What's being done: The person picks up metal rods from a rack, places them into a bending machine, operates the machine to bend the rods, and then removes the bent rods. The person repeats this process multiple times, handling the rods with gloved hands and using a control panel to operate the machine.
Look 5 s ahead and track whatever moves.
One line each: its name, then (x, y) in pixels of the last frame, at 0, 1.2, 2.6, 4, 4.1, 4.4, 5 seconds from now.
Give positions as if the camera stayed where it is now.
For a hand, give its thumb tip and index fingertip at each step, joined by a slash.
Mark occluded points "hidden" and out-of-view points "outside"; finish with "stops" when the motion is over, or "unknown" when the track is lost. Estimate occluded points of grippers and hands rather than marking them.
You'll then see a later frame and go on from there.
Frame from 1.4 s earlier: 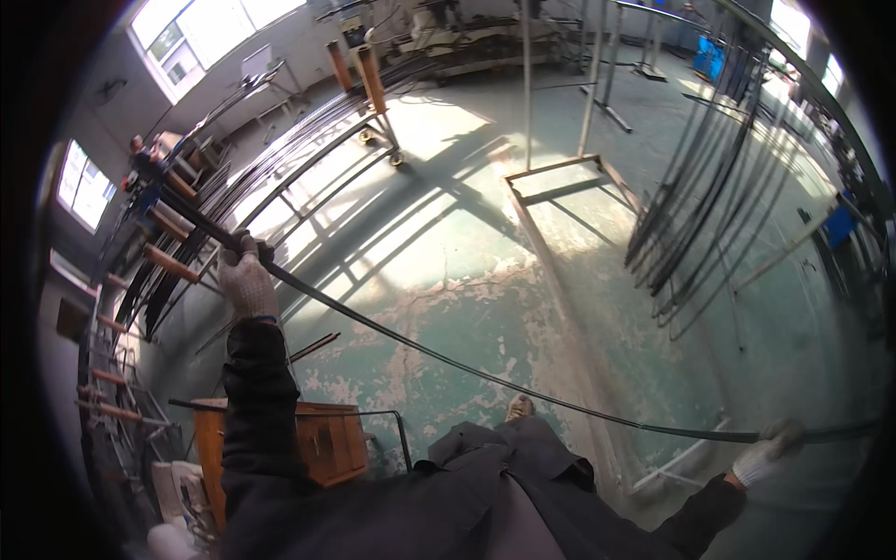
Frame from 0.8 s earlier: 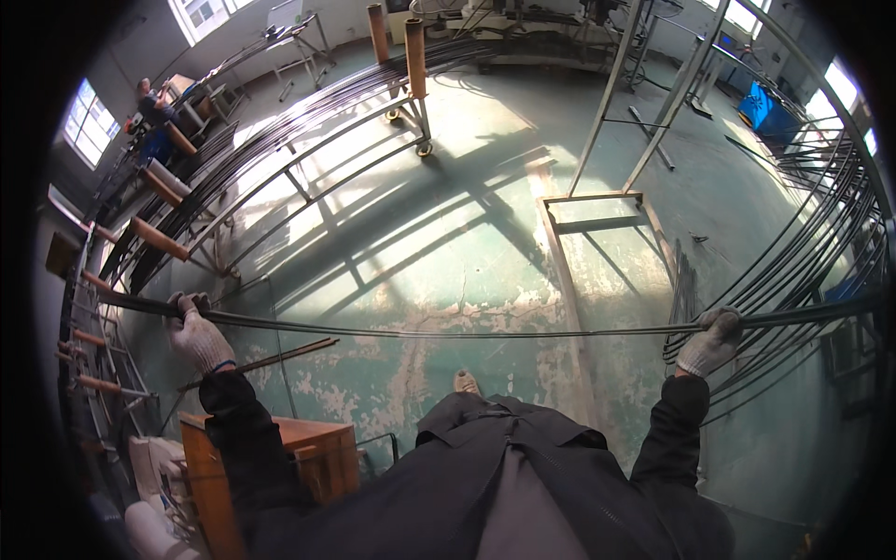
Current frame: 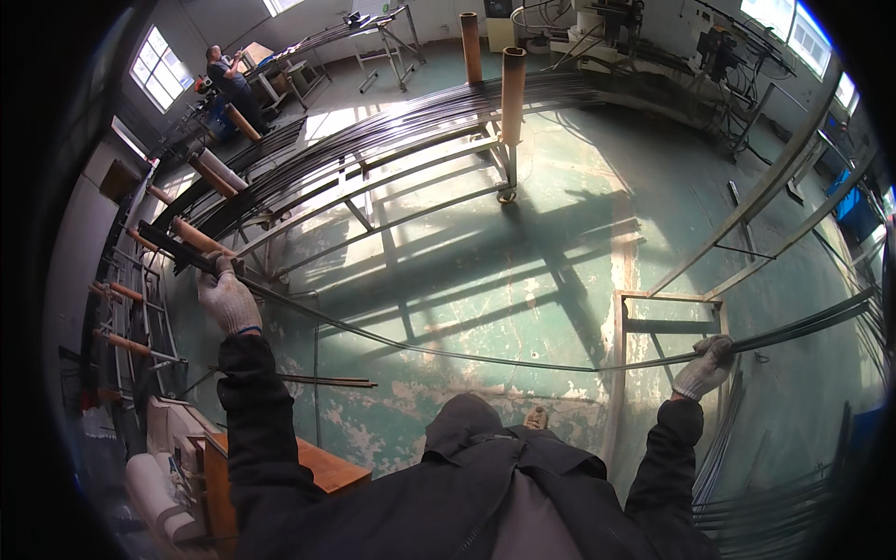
bunch of long bent black metal rods: (469, 357) (389, 136) (395, 143) hidden hidden hidden hidden
left hand: (221, 254)/(222, 253) (225, 159)/(226, 164) (264, 181)/(268, 190) (640, 111)/(638, 116) (646, 108)/(644, 112) (680, 112)/(677, 117) (746, 87)/(747, 86)
right hand: (729, 339)/(712, 347) (492, 87)/(491, 94) (485, 89)/(497, 89) (677, 258)/(672, 264) (668, 263)/(665, 270) (679, 236)/(678, 242) (766, 139)/(765, 142)

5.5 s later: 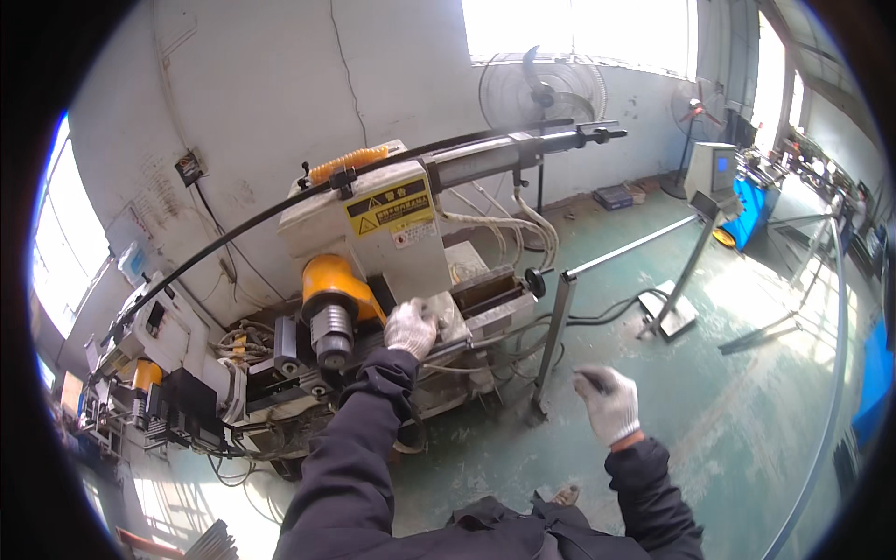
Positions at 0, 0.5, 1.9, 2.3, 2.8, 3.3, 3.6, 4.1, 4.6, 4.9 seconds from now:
L-shaped metal hex key: hidden hidden (727, 223) (719, 200) (692, 210) (693, 212) (694, 213) (695, 215) (695, 221) (693, 227)
left hand: (433, 313)/(424, 309) (442, 318)/(433, 321) (671, 231)/(662, 237) (695, 209)/(685, 222) (712, 205)/(692, 213) (710, 217)/(693, 217) stops
right hand: (578, 383)/(577, 375) (405, 136)/(406, 133) (732, 225)/(726, 219) (723, 200)/(720, 199) (693, 205)/(692, 211) (691, 218)/(691, 223) (691, 222)/(691, 226) (706, 212)/(705, 215) (702, 217)/(701, 218) (700, 225)/(697, 227)

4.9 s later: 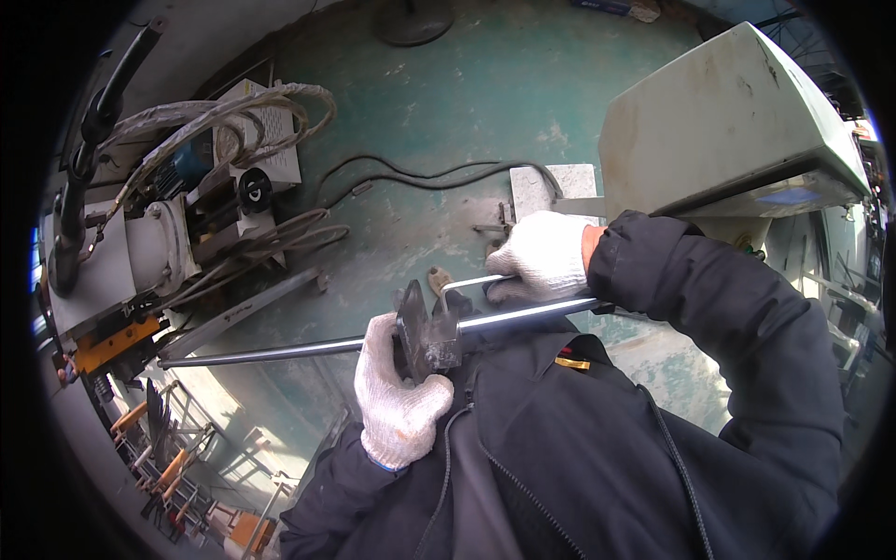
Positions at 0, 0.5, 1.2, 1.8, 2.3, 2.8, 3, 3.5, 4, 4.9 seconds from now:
L-shaped metal hex key: (479, 281) (478, 280) (475, 279) (477, 280) (498, 288) (537, 324) (555, 313) (448, 287) (447, 301) (467, 279)
right hand: (498, 294)/(510, 275) (497, 292)/(510, 271) (496, 293)/(512, 272) (502, 296)/(510, 278) (507, 285)/(490, 278) (475, 308)/(470, 299) (466, 294)/(471, 285) (452, 279)/(450, 270) (452, 294)/(443, 288) (488, 281)/(506, 277)

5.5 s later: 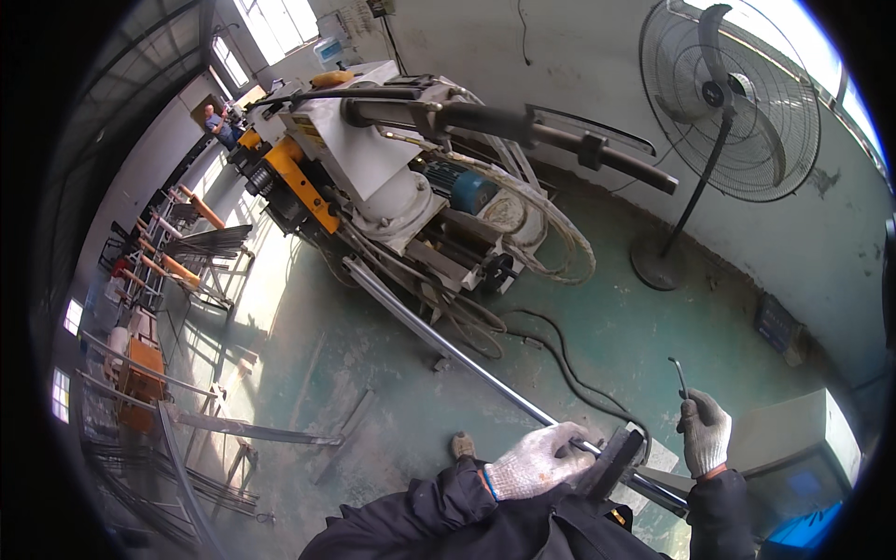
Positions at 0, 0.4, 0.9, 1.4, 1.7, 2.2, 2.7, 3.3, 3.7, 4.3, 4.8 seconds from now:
L-shaped metal hex key: (680, 378) (392, 197) (328, 71) hidden hidden hidden hidden hidden hidden hidden hidden
left hand: (587, 460)/(583, 435) (400, 405)/(402, 398) (330, 377)/(336, 378) (300, 349)/(306, 352) (318, 336)/(322, 336) (436, 454)/(450, 450) (668, 499)/(682, 486) (668, 462)/(655, 457) (662, 466)/(659, 462) (662, 455)/(649, 452) (666, 456)/(653, 454)
right hand: (683, 402)/(680, 397) (430, 225)/(419, 208) (339, 70)/(349, 68) (317, 78)/(323, 75) (300, 157)/(300, 153) (646, 542)/(656, 539) (769, 546)/(783, 539) unknown

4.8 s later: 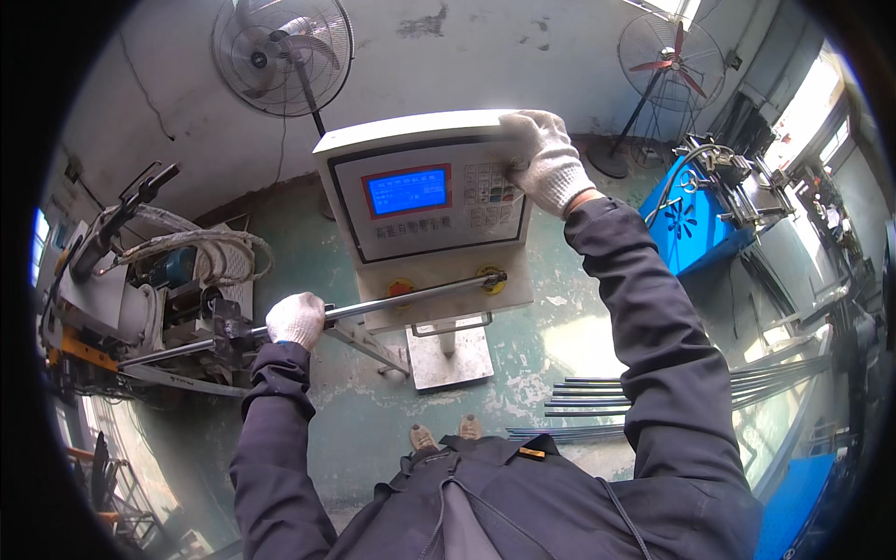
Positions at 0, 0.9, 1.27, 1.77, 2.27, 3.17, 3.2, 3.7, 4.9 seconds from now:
right hand: (516, 165)/(504, 119) (508, 180)/(496, 114) (502, 184)/(495, 113) (484, 181)/(489, 113) (508, 179)/(491, 118) (504, 185)/(495, 118) (503, 184)/(495, 118) (513, 178)/(495, 119) (512, 178)/(497, 120)

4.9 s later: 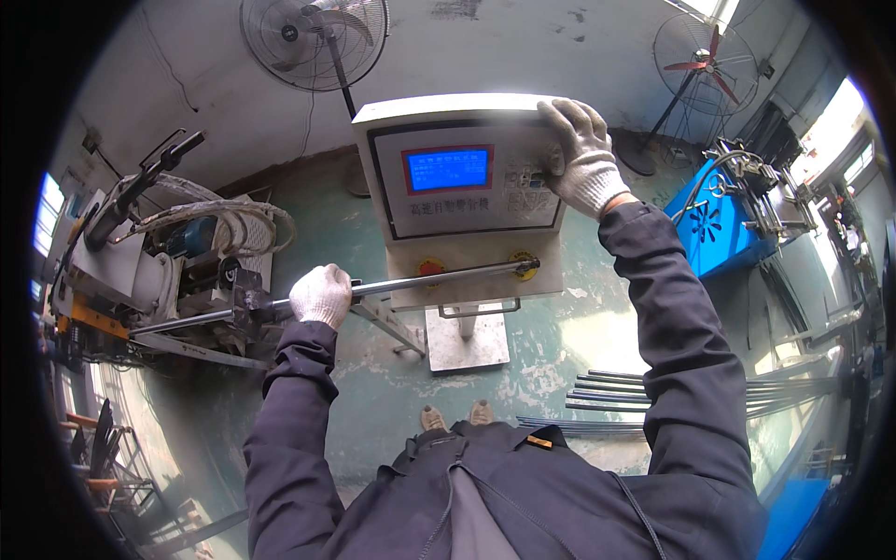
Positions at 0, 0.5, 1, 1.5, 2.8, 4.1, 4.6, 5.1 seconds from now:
left hand: (342, 273)/(336, 284) (358, 392)/(359, 386) (262, 477)/(265, 477) (189, 463)/(195, 463) (128, 476)/(131, 477) (126, 485)/(128, 485) (109, 462)/(113, 461) (105, 464)/(106, 464)
right hand: (552, 165)/(543, 106) (571, 143)/(580, 108) (334, 385)/(341, 376) (221, 383)/(227, 377) (117, 431)/(119, 428) (122, 457)/(125, 455) (116, 438)/(119, 432) (118, 453)/(118, 449)

